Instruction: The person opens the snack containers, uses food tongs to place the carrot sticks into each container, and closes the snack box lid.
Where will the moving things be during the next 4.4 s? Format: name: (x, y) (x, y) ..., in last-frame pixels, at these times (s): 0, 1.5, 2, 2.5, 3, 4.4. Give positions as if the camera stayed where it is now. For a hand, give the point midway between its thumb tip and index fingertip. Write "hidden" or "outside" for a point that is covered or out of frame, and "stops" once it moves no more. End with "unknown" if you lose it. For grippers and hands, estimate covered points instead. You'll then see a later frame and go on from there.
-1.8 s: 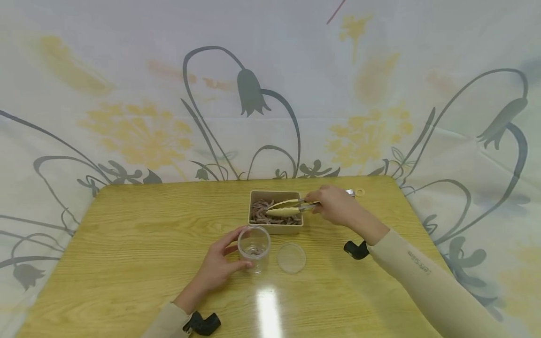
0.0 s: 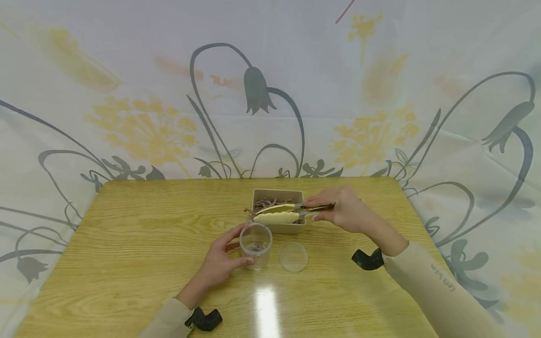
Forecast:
metal tongs with yellow tips: (308, 210) (304, 216) (304, 216) (310, 208) (319, 203) (306, 205)
small bunch of purplish carrot sticks: (251, 215) (253, 239) (257, 246) stops
right hand: (311, 213) (305, 220) (306, 220) (312, 210) (320, 204) (309, 212)

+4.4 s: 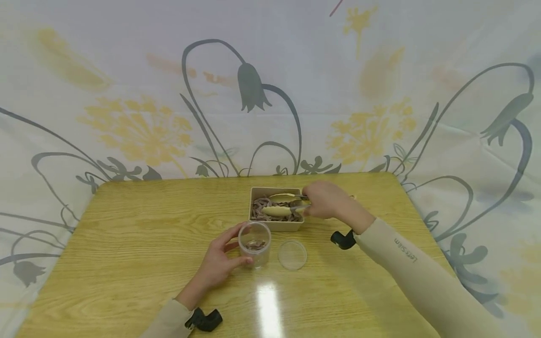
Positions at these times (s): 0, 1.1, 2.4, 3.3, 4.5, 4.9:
metal tongs with yellow tips: (304, 203) (313, 199) (318, 214) (303, 202) (301, 207) (302, 210)
small bunch of purplish carrot sticks: hidden (265, 198) (255, 222) (250, 232) (251, 238) (253, 241)
right hand: (307, 210) (312, 202) (320, 217) (305, 210) (300, 215) (302, 216)

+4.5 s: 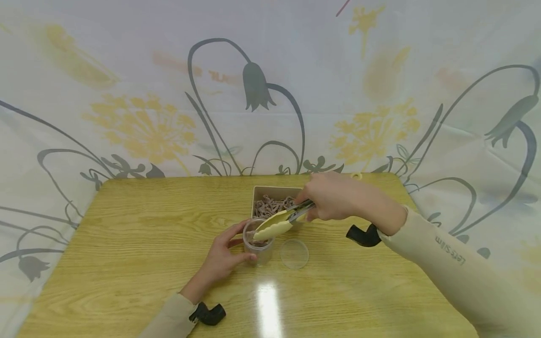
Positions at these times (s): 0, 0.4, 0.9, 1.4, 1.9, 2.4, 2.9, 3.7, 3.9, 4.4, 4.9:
metal tongs with yellow tips: (304, 207) (305, 210) (307, 208) (316, 200) (323, 196) (321, 200) (320, 202) (319, 200) (317, 201) (321, 202) (323, 202)
right hand: (303, 215) (305, 215) (309, 212) (316, 202) (326, 197) (326, 203) (324, 205) (323, 203) (323, 203) (327, 205) (330, 204)

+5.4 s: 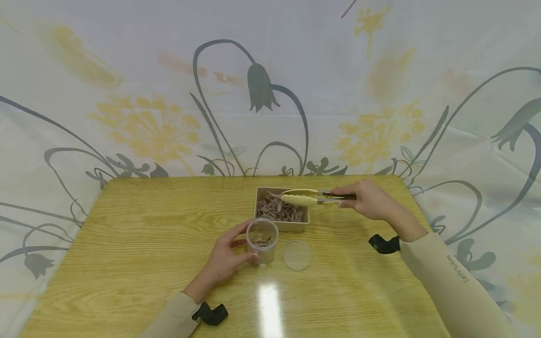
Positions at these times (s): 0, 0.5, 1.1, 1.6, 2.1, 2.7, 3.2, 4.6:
metal tongs with yellow tips: (329, 197) (332, 193) (322, 205) (318, 208) (311, 203) (300, 202) (298, 204) (317, 195)
small bunch of purplish carrot sticks: (277, 199) (275, 194) (262, 221) (260, 228) (259, 229) (258, 231) (261, 234) hidden
right hand: (336, 199) (339, 196) (329, 207) (323, 209) (316, 204) (306, 204) (304, 209) (326, 198)

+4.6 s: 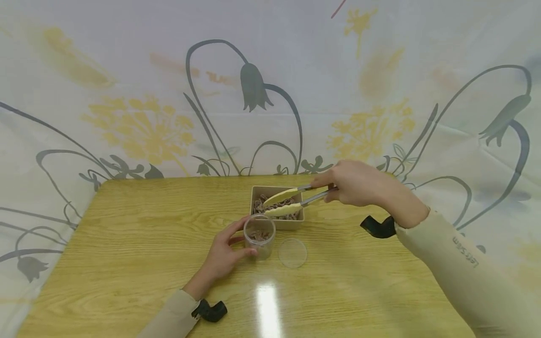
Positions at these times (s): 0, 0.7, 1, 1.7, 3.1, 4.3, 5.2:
small bunch of purplish carrot sticks: hidden hidden hidden hidden hidden (270, 206) (273, 193)

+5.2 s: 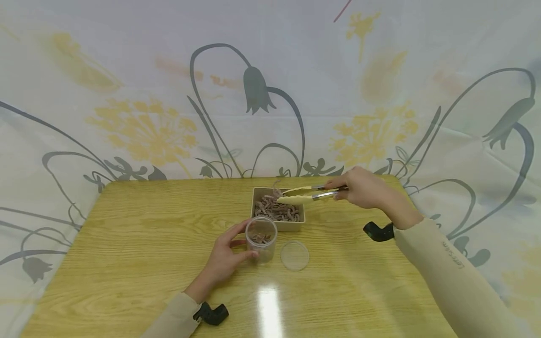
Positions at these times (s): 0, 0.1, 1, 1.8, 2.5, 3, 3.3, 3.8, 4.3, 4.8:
metal tongs with yellow tips: (323, 192) (325, 192) (322, 208) (309, 209) (303, 206) (297, 209) (293, 210) (291, 211) (290, 209) (301, 202)
small bunch of purplish carrot sticks: (276, 195) (276, 195) (263, 222) (259, 226) (257, 228) (257, 229) (257, 230) (258, 231) (259, 232) (260, 236)
right hand: (330, 194) (333, 193) (328, 209) (316, 209) (308, 210) (308, 213) (309, 212) (308, 210) (302, 209) (311, 207)

